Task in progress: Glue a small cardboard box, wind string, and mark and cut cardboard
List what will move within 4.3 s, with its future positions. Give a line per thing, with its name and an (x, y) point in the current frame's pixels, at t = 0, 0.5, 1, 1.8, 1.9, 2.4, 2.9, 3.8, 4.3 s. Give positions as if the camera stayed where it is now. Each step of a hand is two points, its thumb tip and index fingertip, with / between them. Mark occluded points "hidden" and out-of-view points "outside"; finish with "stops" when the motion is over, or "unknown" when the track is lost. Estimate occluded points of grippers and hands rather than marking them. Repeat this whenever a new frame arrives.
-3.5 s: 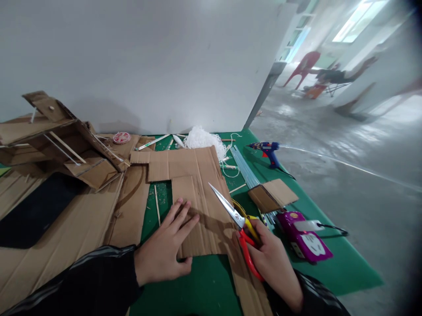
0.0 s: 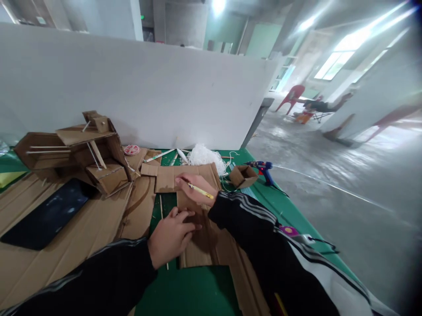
yellow pencil: (200, 190) (204, 193) (203, 195) (201, 194) (201, 194) (208, 191) (234, 221) (269, 236) (251, 265)
large notched cardboard sheet: (207, 219) (199, 218) (198, 218) (200, 219) (200, 219) (200, 215) (202, 210) (218, 203) (197, 239)
left hand: (191, 230)/(200, 230) (191, 233)/(201, 228) (192, 233)/(201, 227) (192, 236)/(202, 229) (192, 237)/(202, 229) (191, 234)/(201, 226) (183, 210)/(179, 198) (207, 219)/(198, 206) outside/(188, 278)
right hand: (177, 178)/(178, 185) (181, 180)/(176, 187) (180, 181)/(177, 189) (178, 182)/(175, 189) (178, 182)/(175, 190) (186, 175)/(180, 181) (222, 199)/(220, 190) (241, 231)/(255, 204) (233, 272)/(230, 229)

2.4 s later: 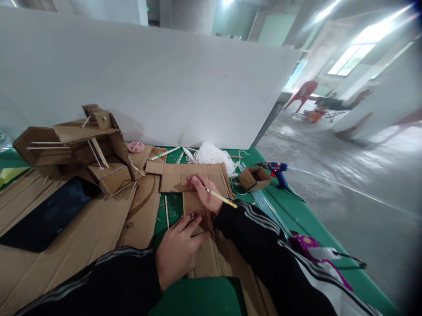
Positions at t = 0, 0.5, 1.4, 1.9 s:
yellow pencil: (217, 195) (248, 231) (292, 253) (267, 283)
large notched cardboard sheet: (208, 221) (211, 217) (230, 210) (205, 248)
left hand: (198, 241)/(210, 233) (190, 215)/(186, 201) (219, 231)/(209, 214) outside/(195, 293)
right hand: (194, 177)/(187, 182) (234, 205)/(231, 195) (259, 246)/(273, 213) (246, 289)/(242, 239)

